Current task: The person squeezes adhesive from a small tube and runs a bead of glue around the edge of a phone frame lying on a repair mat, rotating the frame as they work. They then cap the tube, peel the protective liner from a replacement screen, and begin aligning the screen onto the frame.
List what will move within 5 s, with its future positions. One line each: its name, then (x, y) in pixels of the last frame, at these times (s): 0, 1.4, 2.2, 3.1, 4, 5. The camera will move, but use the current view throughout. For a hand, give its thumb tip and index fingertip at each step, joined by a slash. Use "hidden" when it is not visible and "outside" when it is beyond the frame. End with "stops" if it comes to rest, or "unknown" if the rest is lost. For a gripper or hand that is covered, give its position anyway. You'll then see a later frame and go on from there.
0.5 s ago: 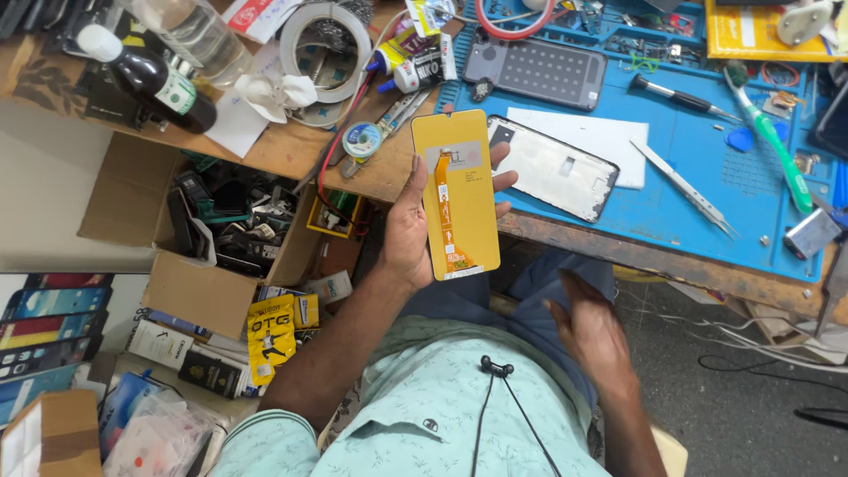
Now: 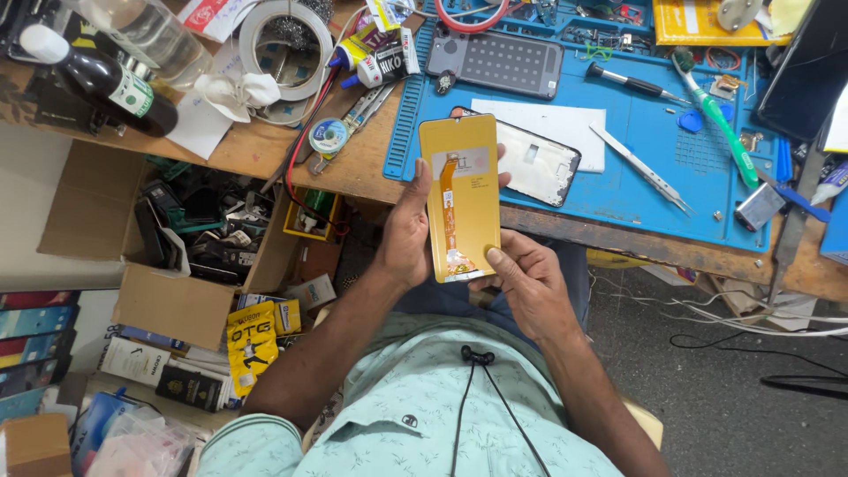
yellow-backed replacement phone screen: (461, 197) (479, 206) hidden (465, 230) (456, 192) (455, 211)
left hand: (419, 162)/(468, 134) (449, 181)/(434, 135) (404, 218)/(459, 191) (406, 197)/(481, 200) (434, 201)/(418, 150) (414, 148)/(420, 163)
right hand: (496, 250)/(475, 235) (535, 242)/(473, 229) (393, 263)/(409, 154) (406, 191)/(436, 81) (499, 244)/(475, 212) (514, 243)/(462, 230)

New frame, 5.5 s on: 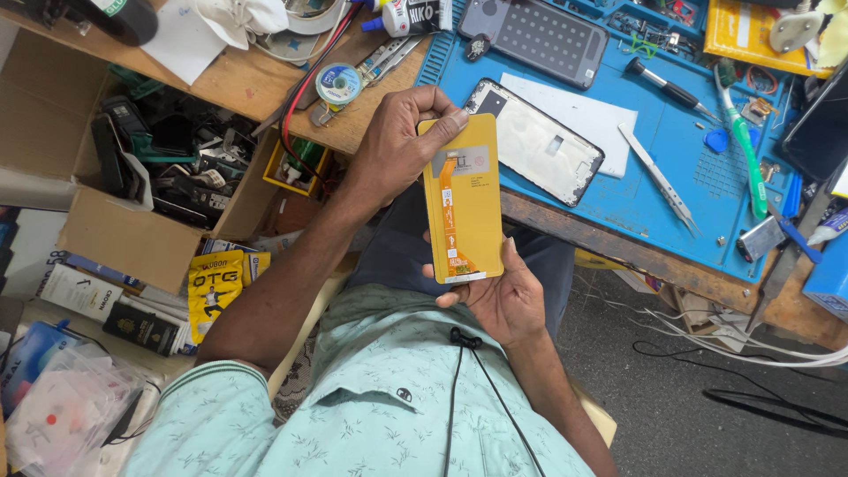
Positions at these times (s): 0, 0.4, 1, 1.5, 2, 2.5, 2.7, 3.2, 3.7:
yellow-backed replacement phone screen: (462, 197) (491, 200) (788, 175) (766, 174) (767, 177) (699, 147) (666, 146) (631, 143) (628, 144)
black phone frame with silver plate: (534, 140) (534, 140) (534, 140) (551, 120) (563, 110) (551, 113) (548, 113) (551, 109) (541, 100)
left hand: (464, 117)/(456, 132) (454, 104)/(455, 103) (476, 107)/(462, 63) (423, 67)/(469, 39) (478, 91)/(552, 71) (461, 107)/(529, 74) (458, 108)/(527, 74) (465, 107)/(528, 70) (471, 102)/(516, 66)
right hand: (515, 239)/(460, 217) (549, 253)/(485, 220) (720, 236)/(720, 180) (717, 229)/(703, 174) (705, 228)/(721, 180) (629, 234)/(721, 169) (610, 236)/(697, 169) (592, 228)/(679, 154) (600, 231)/(688, 152)

